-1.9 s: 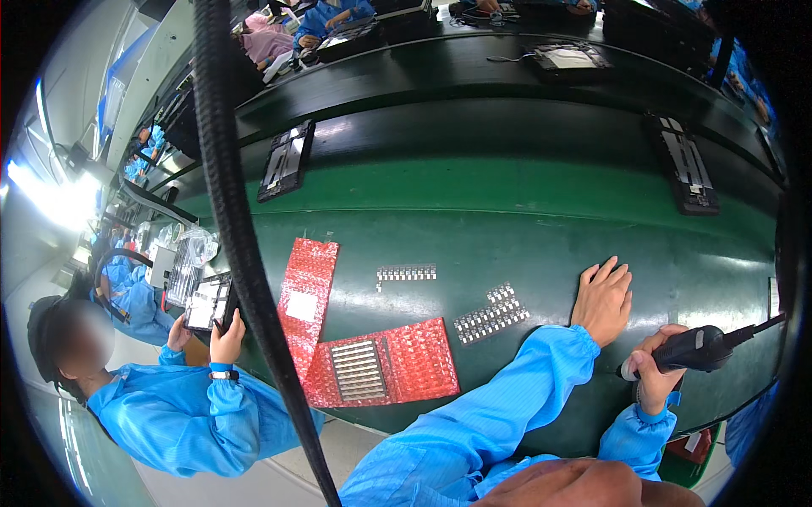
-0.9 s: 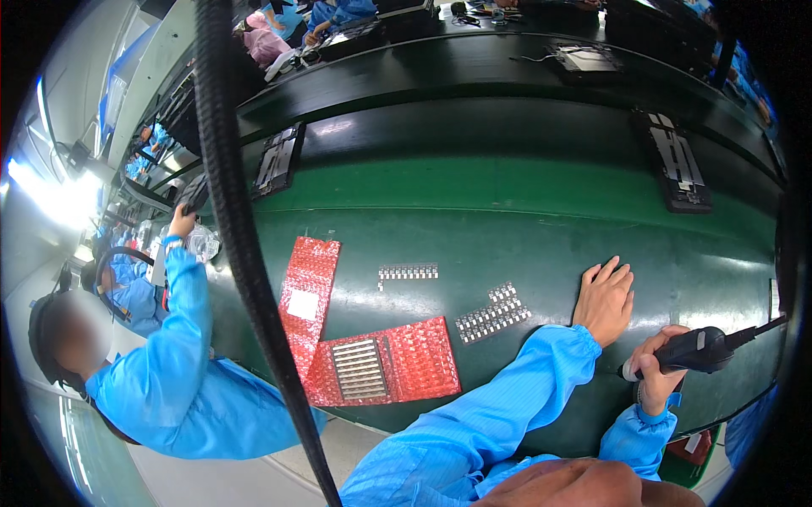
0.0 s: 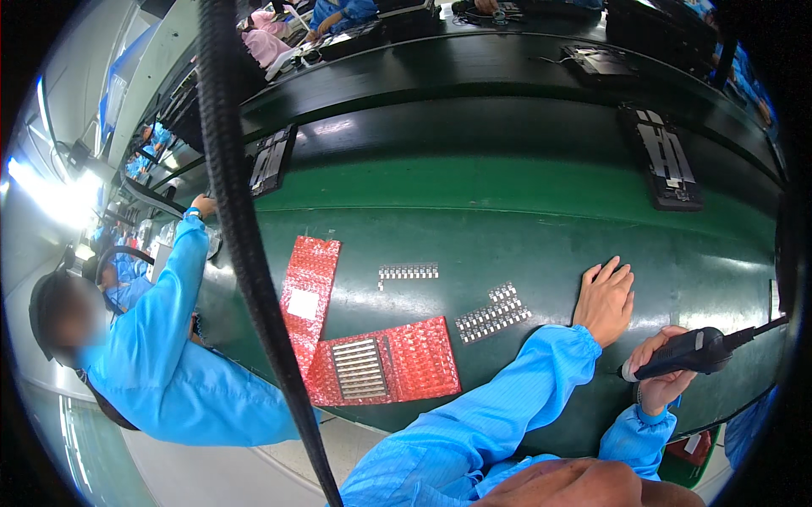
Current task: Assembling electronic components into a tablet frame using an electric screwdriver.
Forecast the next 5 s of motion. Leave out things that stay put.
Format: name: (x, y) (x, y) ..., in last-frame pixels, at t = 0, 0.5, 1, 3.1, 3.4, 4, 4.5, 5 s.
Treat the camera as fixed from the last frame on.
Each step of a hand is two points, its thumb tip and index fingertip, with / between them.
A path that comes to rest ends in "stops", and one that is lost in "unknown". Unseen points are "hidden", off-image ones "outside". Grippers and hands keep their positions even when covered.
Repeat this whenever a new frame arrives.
right hand: (698, 366)/(669, 325) (696, 365)/(666, 323) (695, 367)/(667, 323) (632, 373)/(664, 330) (629, 370)/(664, 331) (630, 370)/(664, 333) (631, 364)/(665, 333) (631, 363)/(664, 334)

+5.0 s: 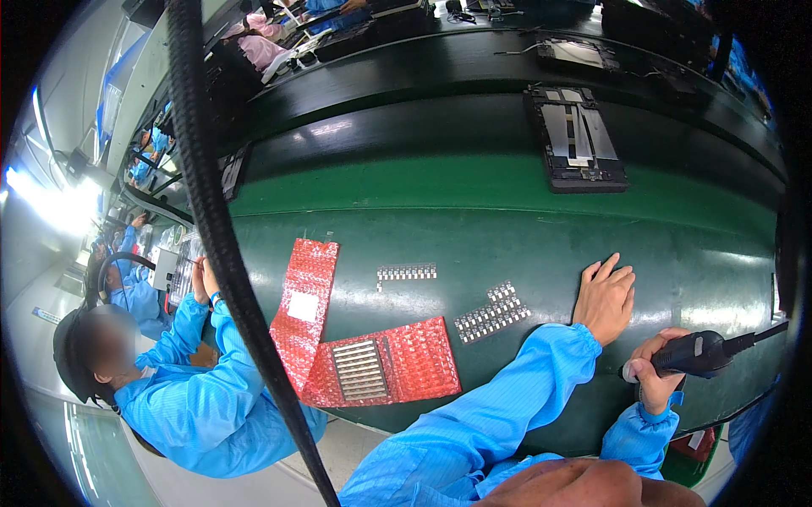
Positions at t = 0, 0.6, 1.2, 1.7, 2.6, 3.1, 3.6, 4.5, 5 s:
black electric screwdriver: (685, 356) (683, 356) (682, 355) (675, 335) (668, 335) (754, 354) (735, 350) (724, 329) (725, 339)
black tablet frame with silver battery panels: (576, 136) (576, 136) (576, 136) (576, 136) (590, 151) (633, 337) (613, 344) (616, 335) (618, 330)
left hand: (629, 291)/(630, 275) (630, 291)/(630, 276) (628, 289)/(629, 273) (607, 269)/(614, 246) (537, 155)/(539, 139) (565, 379)/(586, 353) (565, 412)/(579, 390) unknown

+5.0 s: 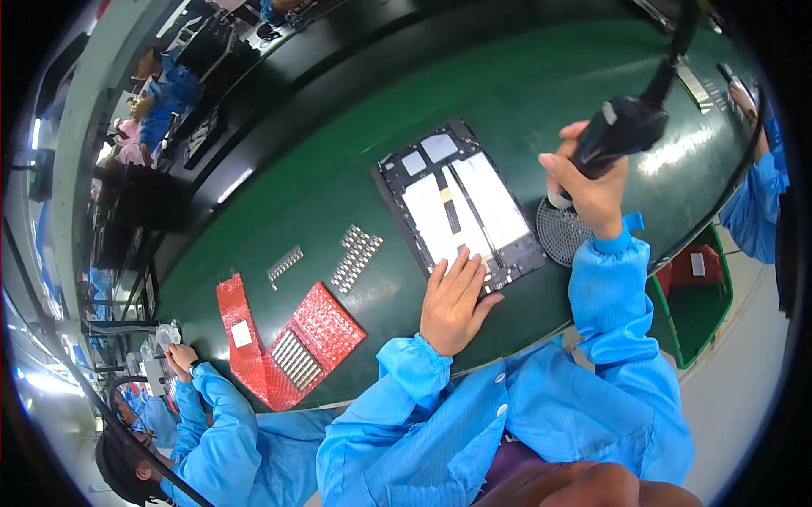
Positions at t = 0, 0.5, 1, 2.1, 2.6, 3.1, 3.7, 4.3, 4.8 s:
black electric screwdriver: (609, 139) (604, 143) (606, 150) (605, 152) (598, 143) (494, 92) (446, 106) (410, 119) (414, 116)
black tablet frame with silver battery panels: (459, 207) (461, 209) (462, 212) (461, 211) (467, 210) (461, 212) (462, 220) (459, 221) (450, 231)
left hand: (493, 297)/(483, 268) (459, 287)/(466, 279) (421, 259)/(415, 249) (413, 233)/(408, 225) (420, 230)/(415, 220) (381, 198)/(380, 193) (417, 205)/(416, 205) (418, 216)/(413, 206) (417, 223)/(410, 216)
right hand: (547, 158)/(563, 132) (536, 168)/(552, 138) (537, 168)/(556, 137) (540, 171)/(559, 142) (529, 165)/(548, 131) (423, 140)/(433, 96) unknown

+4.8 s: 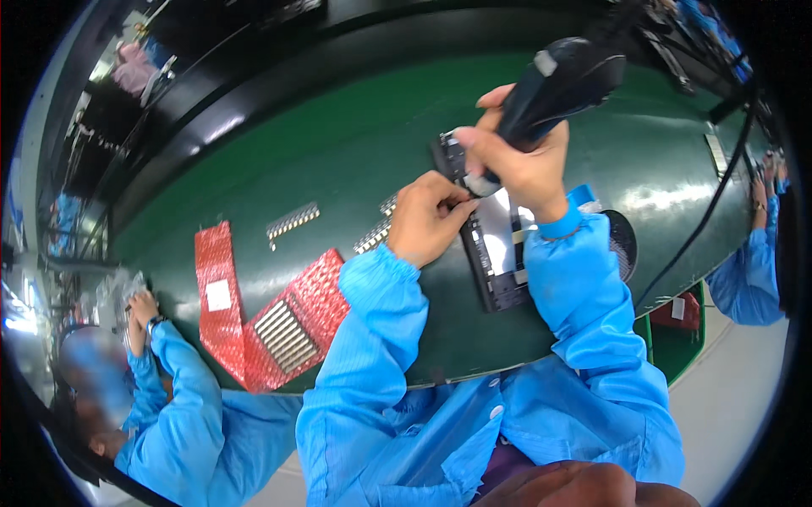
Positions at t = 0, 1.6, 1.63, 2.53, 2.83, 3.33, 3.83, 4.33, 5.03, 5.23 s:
black electric screwdriver: (543, 101) (532, 102) (531, 102) (489, 117) (482, 120) (477, 123) (707, 175) (688, 204) (671, 194) (683, 210)
black tablet frame with silver battery panels: (501, 226) (510, 216) (510, 216) (513, 223) (509, 220) (510, 217) (510, 208) (506, 213) (506, 207) (508, 214)
left hand: (471, 209)/(464, 199) (467, 189)/(451, 195) (467, 189)/(451, 195) (457, 192)/(448, 195) (455, 192)/(443, 197) (455, 192)/(443, 197) (454, 183)/(439, 188) (457, 193)/(432, 192) (455, 192)/(434, 193) (445, 186)/(433, 195)
right hand: (464, 134)/(479, 101) (462, 129)/(475, 103) (462, 129)/(475, 103) (429, 160)/(448, 139) (427, 160)/(449, 141) (428, 161)/(449, 142) (665, 159)/(682, 140) (639, 196)/(652, 179) (619, 190)/(638, 172) (629, 200)/(651, 182)

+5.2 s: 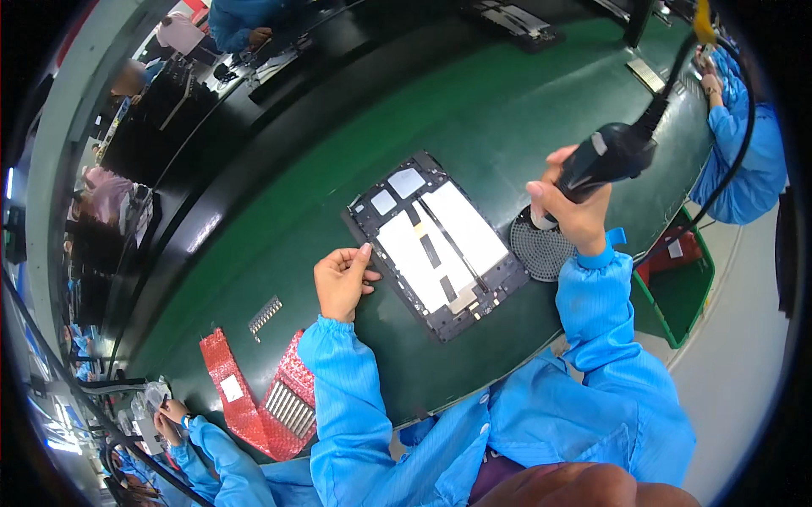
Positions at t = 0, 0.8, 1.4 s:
black electric screwdriver: (596, 165) (348, 148) (351, 146)
left hand: (368, 245)/(365, 255) (381, 241)/(380, 244) (381, 241)/(380, 245)
right hand: (531, 187)/(549, 156) (316, 204)/(317, 176) (320, 200)/(325, 176)

